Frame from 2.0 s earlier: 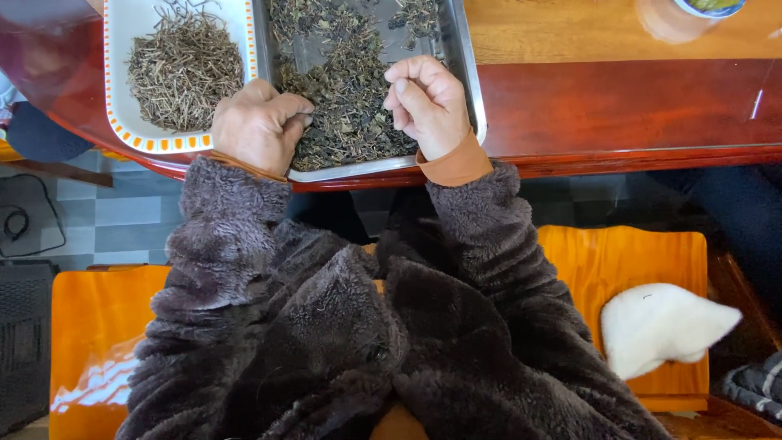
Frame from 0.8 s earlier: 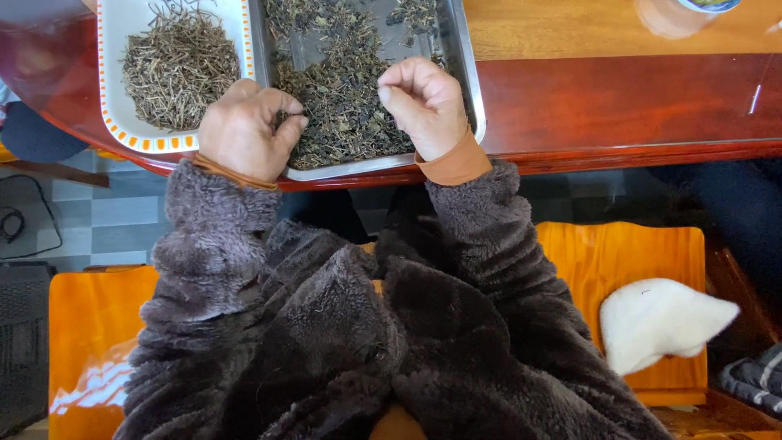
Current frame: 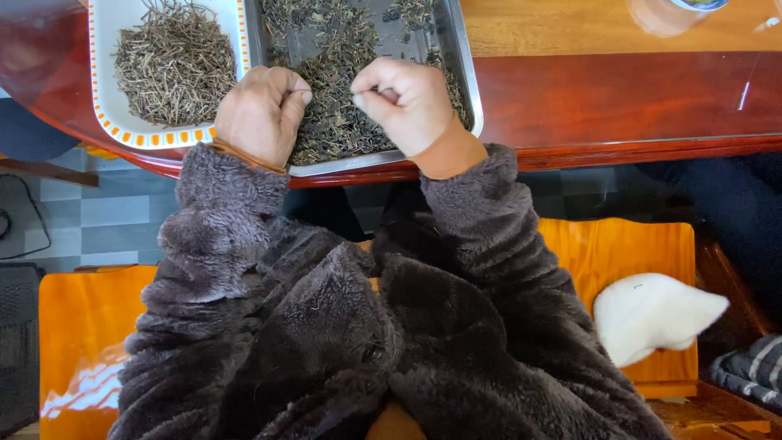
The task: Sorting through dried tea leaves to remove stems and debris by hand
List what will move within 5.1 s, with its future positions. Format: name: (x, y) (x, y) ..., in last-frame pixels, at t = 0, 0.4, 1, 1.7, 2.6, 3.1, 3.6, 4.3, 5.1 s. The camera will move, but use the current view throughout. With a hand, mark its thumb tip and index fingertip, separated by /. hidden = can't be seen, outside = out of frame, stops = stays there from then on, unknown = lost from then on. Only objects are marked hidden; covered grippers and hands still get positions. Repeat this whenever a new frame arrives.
left hand: (303, 91)/(302, 95) (303, 89)/(300, 91) (345, 113)/(340, 94) (340, 105)/(339, 109) (343, 114)/(340, 108) (307, 78)/(304, 94) (265, 66)/(268, 74) (240, 60)/(247, 70) (250, 65)/(252, 76)
right hand: (357, 92)/(349, 91) (356, 106)/(351, 107) (356, 101)/(356, 106) (352, 108)/(352, 113) (397, 81)/(405, 82) (395, 91)/(404, 77) (374, 92)/(371, 92) (308, 133)/(299, 120) (313, 118)/(311, 117)

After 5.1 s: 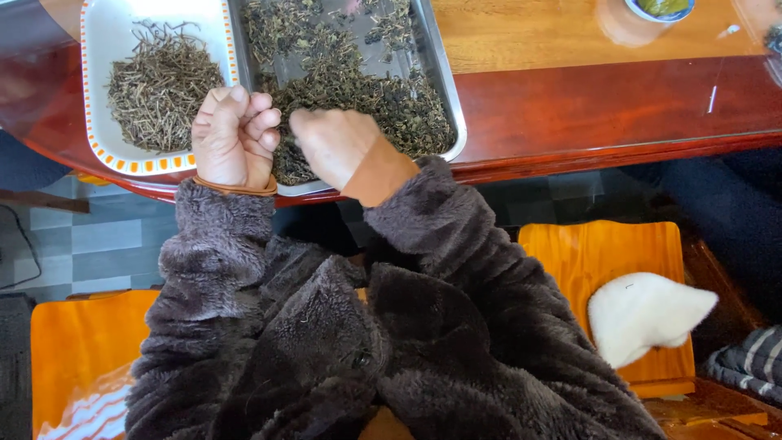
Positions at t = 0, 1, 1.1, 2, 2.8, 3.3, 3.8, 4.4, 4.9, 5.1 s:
dried tea sprig: hidden hidden hidden hidden hidden (334, 97) (338, 106) (326, 116) (338, 108) (342, 111)
left hand: (239, 91)/(241, 101) (263, 102)/(270, 89) (269, 100)/(273, 91) (319, 103)/(307, 99) (311, 101)/(309, 113) (318, 99)/(321, 88) (331, 108)/(325, 105) (324, 116)/(322, 119) (339, 117)/(331, 101) (342, 113)/(337, 121)
right hand: (302, 138)/(299, 136) (339, 91)/(328, 96) (345, 88)/(337, 90) (345, 96)/(340, 95) (348, 100)/(341, 95) (351, 106)/(345, 91) (358, 114)/(348, 100) (352, 103)/(350, 110) (350, 104)/(348, 109) (348, 108)/(344, 111)

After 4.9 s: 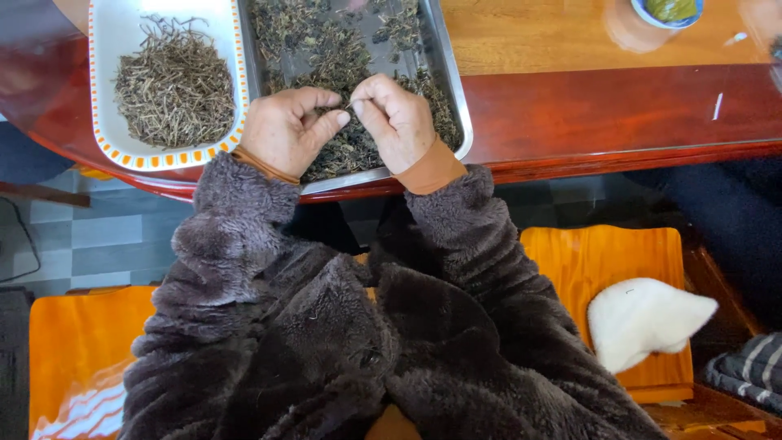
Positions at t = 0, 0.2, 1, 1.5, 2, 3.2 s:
left hand: (346, 115)/(339, 99) (350, 110)/(344, 119) (275, 74)/(288, 97) (310, 77)/(315, 79) (318, 94)/(313, 98) (345, 99)/(344, 109)
right hand: (358, 102)/(355, 107) (355, 105)/(352, 109) (388, 81)/(387, 94) (378, 89)/(371, 89) (375, 91)/(370, 93) (355, 114)/(368, 104)

